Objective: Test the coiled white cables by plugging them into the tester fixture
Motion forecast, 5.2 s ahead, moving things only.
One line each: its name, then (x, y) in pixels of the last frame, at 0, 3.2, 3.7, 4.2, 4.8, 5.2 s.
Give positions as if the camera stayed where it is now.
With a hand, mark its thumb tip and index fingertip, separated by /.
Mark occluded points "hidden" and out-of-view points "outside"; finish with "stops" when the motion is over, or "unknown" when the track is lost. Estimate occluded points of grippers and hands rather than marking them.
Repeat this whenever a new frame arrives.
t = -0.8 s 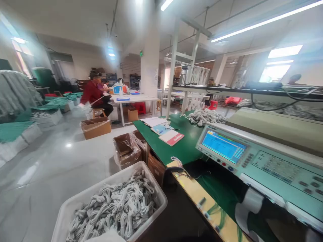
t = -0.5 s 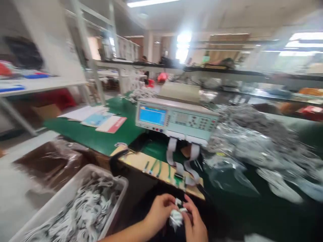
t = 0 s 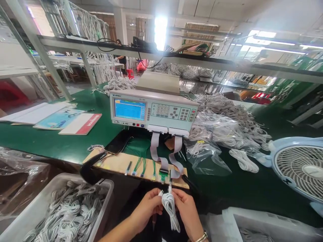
coiled white cable: hidden hidden outside outside (167, 218) (166, 215)
coiled white cable: hidden hidden hidden outside outside (179, 236)
right hand: (171, 192)/(167, 189) outside outside outside (177, 208)/(179, 206) (174, 209)/(173, 210)

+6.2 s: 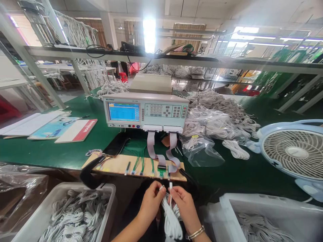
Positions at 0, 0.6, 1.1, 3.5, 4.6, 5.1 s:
coiled white cable: (171, 218) (172, 212) (164, 211) hidden hidden hidden
coiled white cable: hidden hidden (179, 220) (150, 195) (160, 204) (163, 206)
left hand: (164, 188)/(163, 191) (162, 184)/(159, 188) (162, 181)/(160, 187) (152, 197)/(156, 204) (163, 203)/(160, 199) unknown

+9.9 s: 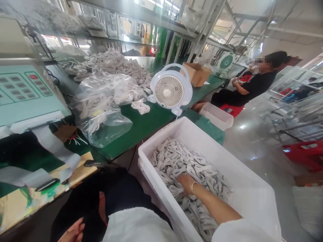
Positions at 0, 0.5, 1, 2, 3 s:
coiled white cable: hidden (137, 183) (48, 234) (64, 206) (60, 208)
coiled white cable: hidden hidden (86, 217) hidden (84, 207)
right hand: (177, 182)/(178, 181) (131, 177)/(125, 174) (62, 208)/(69, 209) (60, 188)/(57, 190) (56, 195)/(63, 191)

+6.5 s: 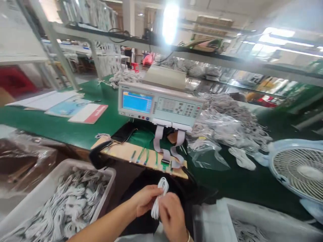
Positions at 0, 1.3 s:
coiled white cable: (159, 197) (164, 209)
right hand: (161, 202)/(155, 199) (166, 202)/(166, 199)

